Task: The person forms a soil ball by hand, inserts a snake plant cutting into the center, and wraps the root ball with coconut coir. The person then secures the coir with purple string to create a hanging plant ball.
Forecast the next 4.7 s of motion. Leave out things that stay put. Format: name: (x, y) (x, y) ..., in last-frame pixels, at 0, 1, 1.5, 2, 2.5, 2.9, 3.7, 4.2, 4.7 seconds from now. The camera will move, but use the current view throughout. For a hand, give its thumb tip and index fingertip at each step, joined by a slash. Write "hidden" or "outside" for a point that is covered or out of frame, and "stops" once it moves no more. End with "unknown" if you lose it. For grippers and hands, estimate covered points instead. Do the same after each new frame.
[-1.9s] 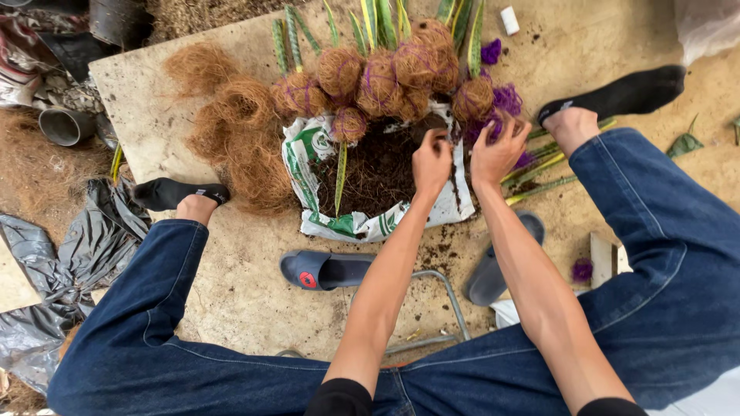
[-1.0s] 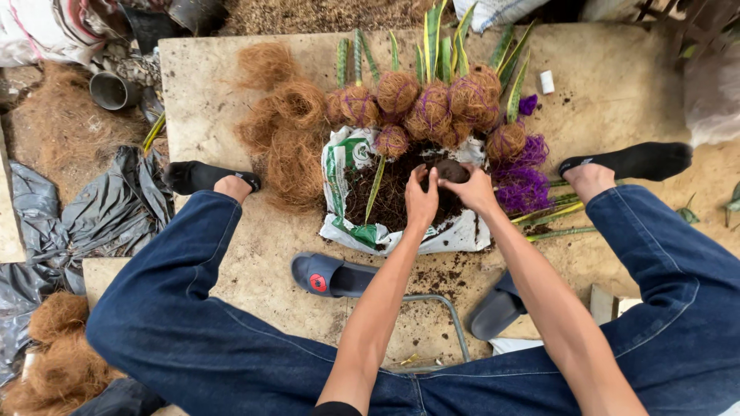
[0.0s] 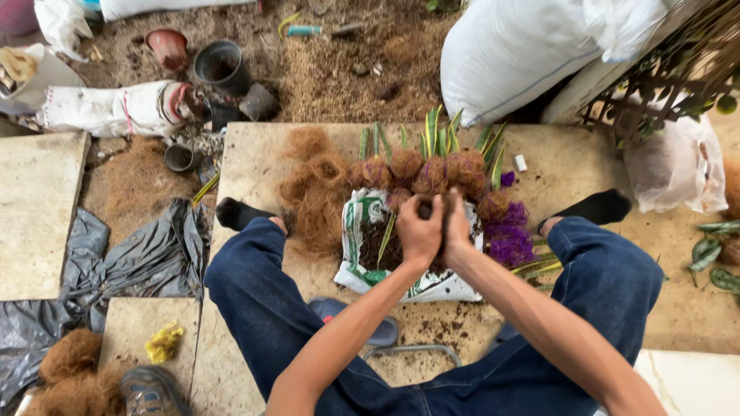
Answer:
dark soil ball: (435, 214) (428, 217) (418, 220) (420, 218) (428, 212) (428, 208) (418, 202) stops
left hand: (438, 194)/(433, 201) (425, 203)/(418, 215) (394, 198)/(401, 216) (400, 205)/(399, 221) (410, 181)/(432, 186) (427, 183)/(421, 186) (416, 184)/(414, 191) (430, 190)/(424, 177) (430, 184)/(419, 181)
right hand: (455, 184)/(430, 195) (445, 185)/(436, 218) (427, 189)/(436, 229) (421, 188)/(433, 200) (438, 177)/(424, 208) (438, 177)/(415, 198) (432, 197)/(414, 202) (432, 177)/(412, 196) (428, 176)/(414, 194)

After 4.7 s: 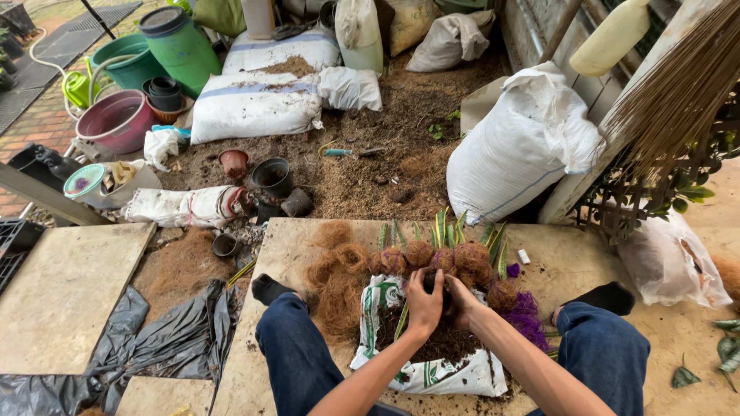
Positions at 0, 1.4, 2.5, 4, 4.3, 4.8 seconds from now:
left hand: (440, 270)/(433, 269) (447, 274)/(433, 268) (446, 270)/(447, 284) (433, 261)/(428, 269) stops
right hand: (441, 266)/(429, 282) (441, 272)/(428, 282) (448, 273)/(430, 275) (448, 269)/(432, 298) (451, 274)/(438, 284) (444, 270)/(432, 277)

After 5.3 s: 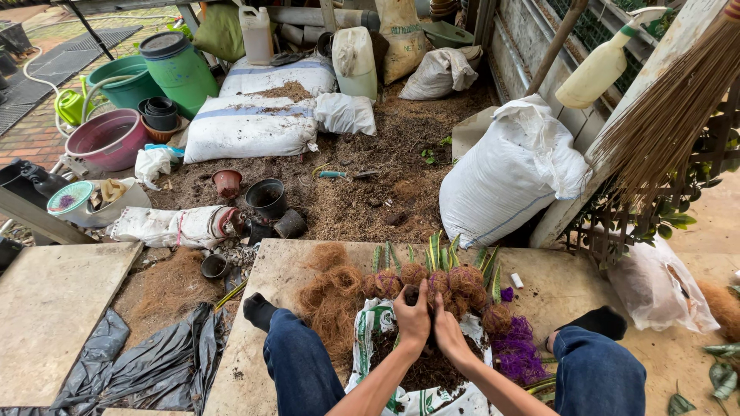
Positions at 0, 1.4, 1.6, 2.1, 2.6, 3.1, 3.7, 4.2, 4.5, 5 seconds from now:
dark soil ball: (419, 299) (432, 313) (429, 313) (427, 310) (425, 309) (430, 306) (441, 312) (440, 318) (449, 321) (449, 319)
left hand: (425, 283)/(426, 300) (430, 295)/(434, 304) (427, 295)/(435, 306) (426, 290)/(436, 308) (434, 294)/(431, 298) (442, 293)/(435, 299) (455, 314)/(449, 305) (454, 324)/(446, 310) (464, 337)/(444, 319) (459, 338)/(449, 325)
right hand: (440, 293)/(436, 328) (447, 306)/(426, 314) (442, 305)/(426, 312) (446, 308)/(432, 316) (443, 304)/(423, 318) (448, 297)/(428, 314) (457, 281)/(443, 286) (437, 292)/(439, 306) (444, 283)/(445, 304) (444, 282)/(443, 295)

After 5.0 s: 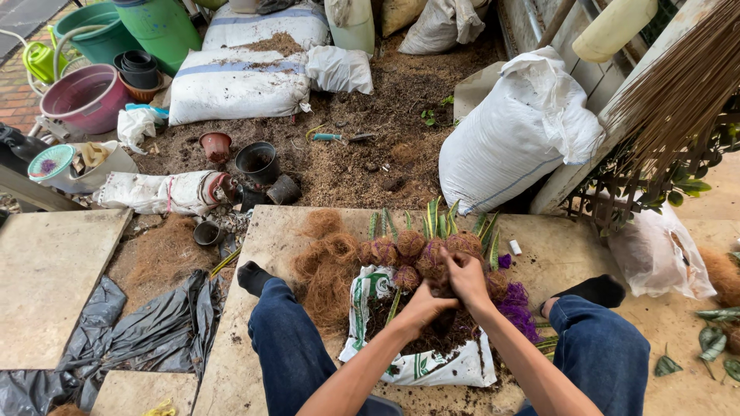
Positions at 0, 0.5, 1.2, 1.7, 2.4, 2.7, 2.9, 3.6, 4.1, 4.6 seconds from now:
left hand: (456, 306)/(446, 292) (457, 314)/(457, 309) (458, 321)/(458, 312) (455, 307)/(447, 294) (460, 310)/(457, 290) (466, 317)/(463, 311) (462, 307)/(457, 304) (461, 302)/(454, 302) (463, 313)/(461, 305) (465, 300)/(461, 297)
right hand: (442, 250)/(440, 263) (442, 249)/(437, 266) (450, 247)/(446, 270) (449, 247)/(448, 274) (448, 255)/(433, 255) (444, 254)/(441, 278) (461, 236)/(454, 262) (465, 233)/(450, 260) (455, 241)/(459, 271) (456, 240)/(451, 270)

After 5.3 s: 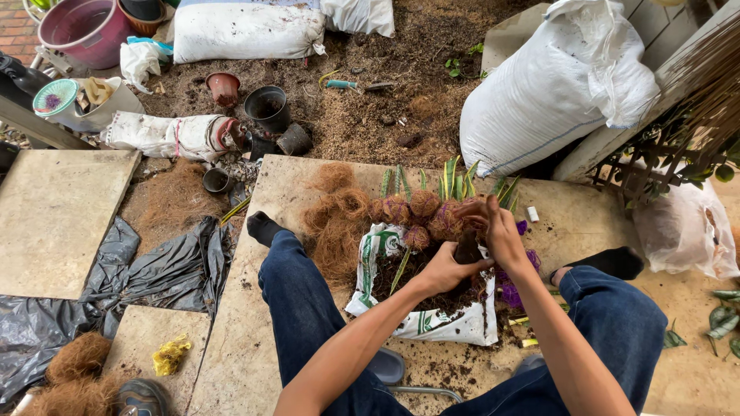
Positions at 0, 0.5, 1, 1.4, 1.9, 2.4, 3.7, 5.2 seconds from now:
dark soil ball: (467, 248) (448, 261) (439, 247) (434, 247) (432, 240) (432, 248) (426, 239) (454, 258)
left hand: (489, 265)/(479, 265) (458, 224)/(460, 234) (429, 205)/(430, 220) (417, 200)/(421, 215) (405, 197)/(420, 217) (407, 200)/(418, 232) (404, 192)/(411, 208) (472, 249)/(467, 251)
right hand: (496, 196)/(460, 215) (498, 200)/(462, 212) (471, 210)/(441, 234) (458, 220)/(432, 248) (454, 223)/(452, 259) (448, 233)/(444, 268) (443, 228)/(440, 241) (481, 232)/(455, 239)

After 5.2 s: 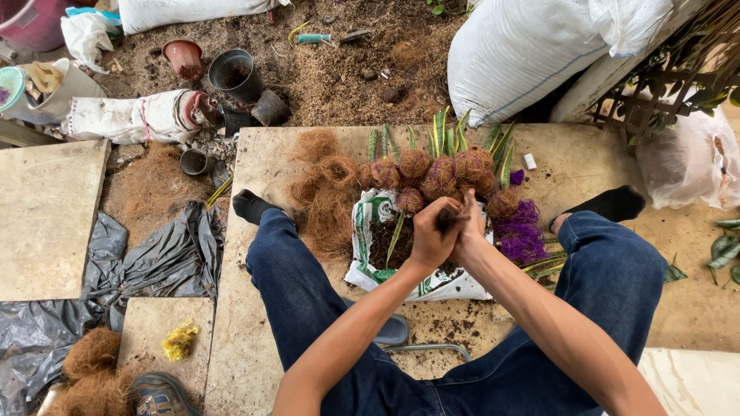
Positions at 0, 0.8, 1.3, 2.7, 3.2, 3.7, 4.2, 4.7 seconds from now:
dark soil ball: (449, 220) (446, 209) (458, 190) (489, 210) (500, 195) (493, 193) (477, 203) (454, 208)
left hand: (466, 210)/(461, 212) (442, 222)/(433, 211) (450, 220)/(446, 218) (472, 221)/(457, 235) (452, 203)/(454, 243) (460, 217)/(466, 213) (459, 222)/(462, 225) (421, 188)/(427, 207)
right hand: (476, 188)/(449, 198) (459, 172)/(449, 184) (435, 187)/(446, 184) (504, 175)/(506, 187) (502, 160)/(506, 168) (496, 168)/(496, 166) (483, 183)/(476, 183) (442, 200)/(448, 187)

